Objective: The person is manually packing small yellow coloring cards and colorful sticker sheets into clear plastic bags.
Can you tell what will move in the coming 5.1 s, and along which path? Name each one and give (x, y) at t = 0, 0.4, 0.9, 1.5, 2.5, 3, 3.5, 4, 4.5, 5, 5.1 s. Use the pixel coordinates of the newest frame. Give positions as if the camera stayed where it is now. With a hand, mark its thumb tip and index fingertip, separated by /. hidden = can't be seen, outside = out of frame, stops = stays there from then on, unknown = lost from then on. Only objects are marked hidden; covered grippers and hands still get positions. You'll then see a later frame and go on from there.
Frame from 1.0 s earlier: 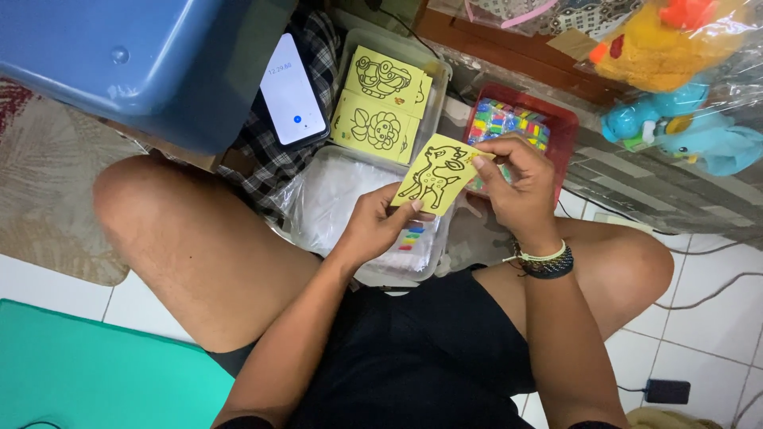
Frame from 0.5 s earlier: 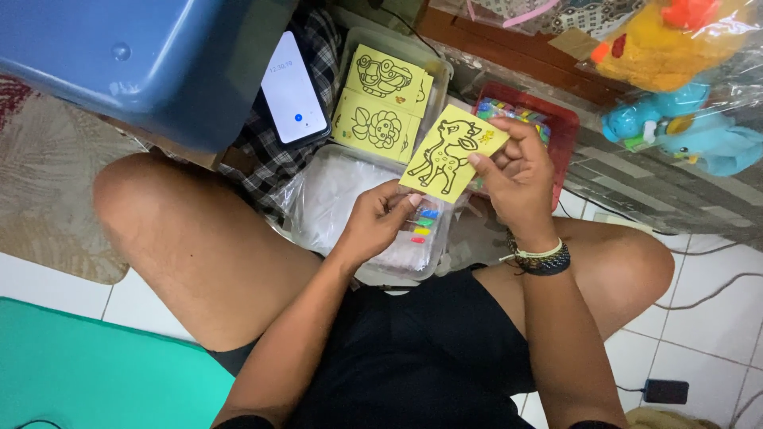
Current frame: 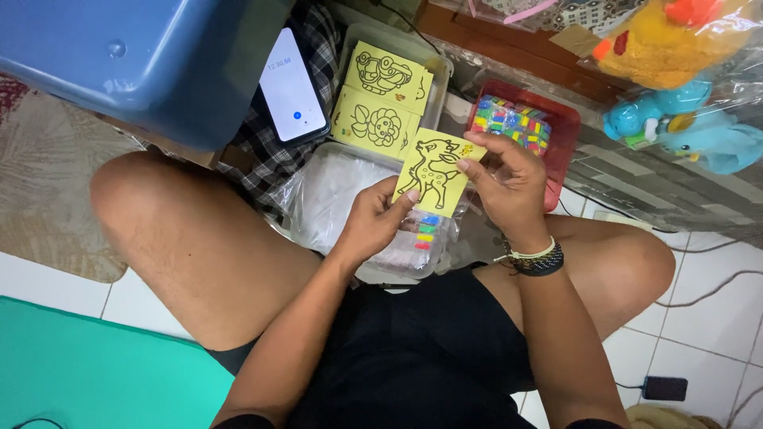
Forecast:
yellow deer coloring card: (436, 173) (436, 170) (427, 186) (415, 217) (415, 201) (418, 205) (414, 204) (411, 205) (411, 199) stops
clear plastic bag with colorful sticker strip: (420, 230) (418, 229) (416, 221) (416, 214) (417, 199) (420, 202) (416, 203) (414, 204) (414, 199) stops
left hand: (415, 192)/(421, 193) (416, 190)/(418, 193) (415, 193)/(416, 197) (413, 193)/(416, 199) (404, 190)/(407, 181) (411, 194)/(416, 172) (407, 188)/(415, 171) (411, 187)/(416, 169) (408, 185)/(409, 173) (406, 181)/(398, 182) (406, 185)/(400, 181)
right hand: (459, 159)/(470, 132) (461, 160)/(473, 130) (449, 170)/(452, 153) (440, 191)/(440, 186) (457, 159)/(469, 139) (438, 174)/(435, 161) (434, 182)/(429, 169) (432, 183)/(426, 171) (429, 184)/(427, 174) (430, 180)/(433, 173) (438, 176)/(440, 170)

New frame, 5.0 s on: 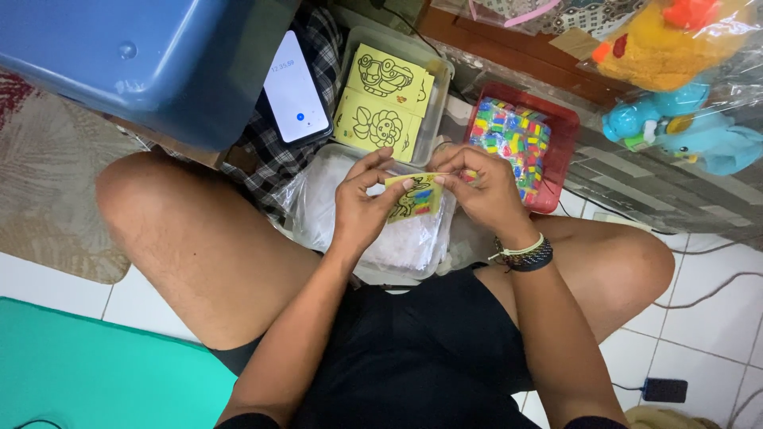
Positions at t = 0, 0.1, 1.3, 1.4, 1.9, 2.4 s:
yellow deer coloring card: (414, 197) (414, 197) (506, 172) (542, 163) (630, 265) (498, 285)
clear plastic bag with colorful sticker strip: (416, 197) (416, 197) (509, 175) (543, 166) (631, 268) (498, 288)
left hand: (409, 181)/(401, 182) (408, 185)/(403, 181) (396, 196)/(395, 189) (383, 190)/(385, 182) (380, 203)/(379, 197) (387, 211)/(387, 206)
right hand: (432, 180)/(436, 174) (441, 177)/(442, 171) (538, 160)/(529, 157) (559, 157)/(558, 152) (650, 289)/(650, 288) (510, 293)/(513, 294)

